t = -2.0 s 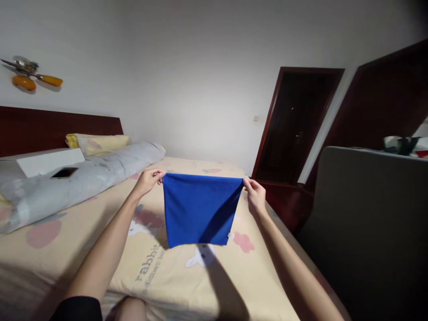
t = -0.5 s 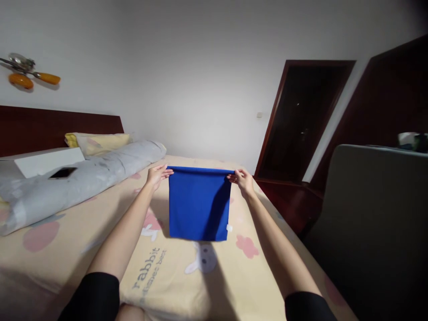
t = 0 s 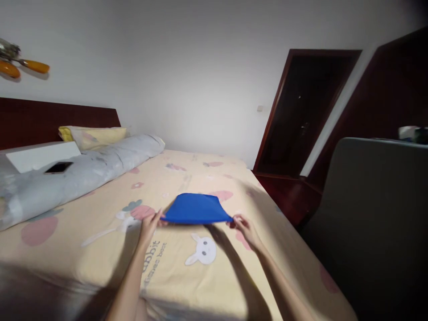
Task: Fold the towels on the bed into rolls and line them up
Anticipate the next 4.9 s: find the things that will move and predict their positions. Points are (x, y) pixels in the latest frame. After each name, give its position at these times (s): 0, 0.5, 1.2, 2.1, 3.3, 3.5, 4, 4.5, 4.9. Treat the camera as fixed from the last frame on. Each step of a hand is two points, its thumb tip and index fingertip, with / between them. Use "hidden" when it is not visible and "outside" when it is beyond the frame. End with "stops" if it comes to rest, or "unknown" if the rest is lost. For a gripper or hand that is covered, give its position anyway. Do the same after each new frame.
blue towel: (197, 209) (197, 236) (196, 248) (196, 246) stops
left hand: (164, 210)/(164, 217) (163, 259)/(158, 265) (159, 255)/(154, 264) (174, 215)/(179, 214) (193, 217)/(193, 210) (185, 216)/(183, 209) (191, 237)/(194, 226) (171, 259)/(175, 243) (191, 264)/(195, 247)
right hand: (236, 217)/(234, 221) (235, 264)/(236, 272) (232, 260)/(236, 270) (221, 218)/(218, 215) (197, 221)/(198, 212) (205, 219)/(209, 212) (198, 241)/(197, 228) (218, 258)/(220, 242) (195, 263)/(196, 247)

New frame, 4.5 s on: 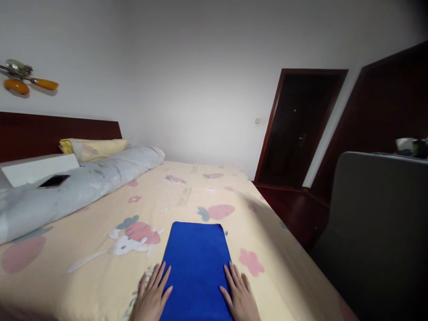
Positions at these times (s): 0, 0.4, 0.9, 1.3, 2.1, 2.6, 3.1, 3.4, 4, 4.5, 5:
blue towel: (197, 269) (197, 269) (197, 269) (198, 271) (197, 258) stops
left hand: (167, 288)/(172, 267) (190, 294)/(195, 271) (156, 320)/(167, 305) (146, 317)/(160, 307) (155, 278)/(162, 267) (187, 307)/(201, 286) (161, 297)/(173, 278) (152, 293)/(166, 283) (160, 276)/(168, 264) (176, 293)/(185, 272) (155, 284)/(170, 273)
right hand: (221, 286)/(222, 266) (195, 293)/(196, 272) (232, 318)/(228, 292) (238, 319)/(230, 311) (233, 289)/(229, 280) (212, 298)/(204, 287) (230, 301)/(221, 284) (230, 292)/(225, 286) (225, 276)/(222, 268) (217, 296)/(215, 272) (232, 288)/(223, 275)

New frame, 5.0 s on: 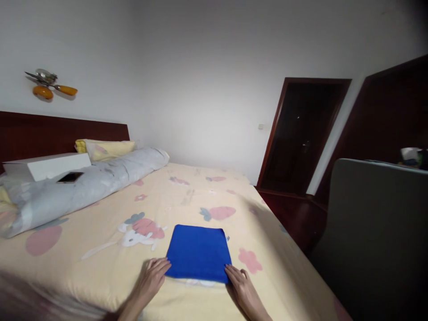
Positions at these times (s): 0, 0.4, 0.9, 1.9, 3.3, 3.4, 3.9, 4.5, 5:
blue towel: (199, 254) (197, 258) (198, 255) (197, 256) (197, 258) (197, 255) (197, 246) (197, 246) (203, 233)
left hand: (159, 275)/(173, 266) (159, 271)/(167, 264) (186, 277)/(194, 259) (160, 270)/(170, 264) (160, 266)/(171, 254) (163, 258)/(171, 249) (181, 247)/(188, 235) (173, 252)/(178, 238) (184, 254)/(187, 247)
right hand: (231, 283)/(223, 270) (234, 275)/(229, 271) (210, 277)/(206, 257) (234, 276)/(224, 267) (229, 266)/(223, 256) (228, 258)/(223, 251) (212, 246)/(207, 234) (222, 253)/(220, 240) (225, 222)/(221, 217)

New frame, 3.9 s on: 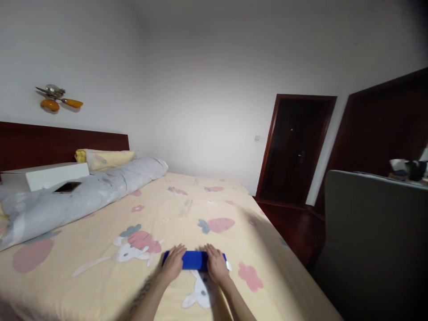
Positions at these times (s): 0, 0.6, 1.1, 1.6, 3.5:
blue towel: (195, 260) (195, 260) (201, 246) (217, 273) (317, 312)
left hand: (177, 262)/(186, 249) (169, 267)/(175, 251) (180, 270)/(184, 261) outside/(211, 304) (204, 307)/(211, 309)
right hand: (210, 261)/(205, 247) (220, 269)/(218, 253) (223, 234)/(219, 228) (225, 248)/(222, 240) unknown

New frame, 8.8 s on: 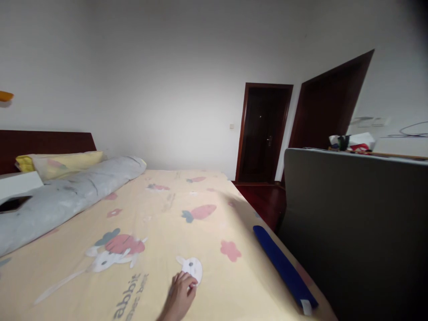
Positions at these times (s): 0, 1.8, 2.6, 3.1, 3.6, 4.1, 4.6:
blue towel: hidden (92, 224) (45, 260) (46, 258) (87, 232) (187, 282) (193, 233)
pile of purple and teal towels: hidden (114, 239) (47, 275) (46, 265) stops
left hand: (191, 286)/(197, 288) (87, 234)/(60, 236) (77, 263)/(80, 262) (77, 253)/(77, 261) (142, 205)/(141, 206) (183, 222)/(185, 224) (143, 220)/(154, 213)

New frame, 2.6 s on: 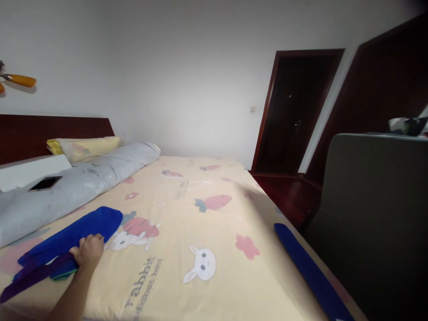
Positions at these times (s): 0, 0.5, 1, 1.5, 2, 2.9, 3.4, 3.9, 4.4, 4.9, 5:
blue towel: (75, 234) (74, 232) (99, 219) (201, 277) (208, 227) (196, 238) (200, 254) (202, 269) (201, 255) (201, 259) (201, 259)
pile of purple and teal towels: (48, 271) (42, 264) stops
left hand: (100, 239)/(103, 238) (99, 230)/(100, 237) (153, 194)/(153, 195) (198, 217)/(199, 220) (155, 210)/(167, 202) (119, 198)/(115, 196) unknown

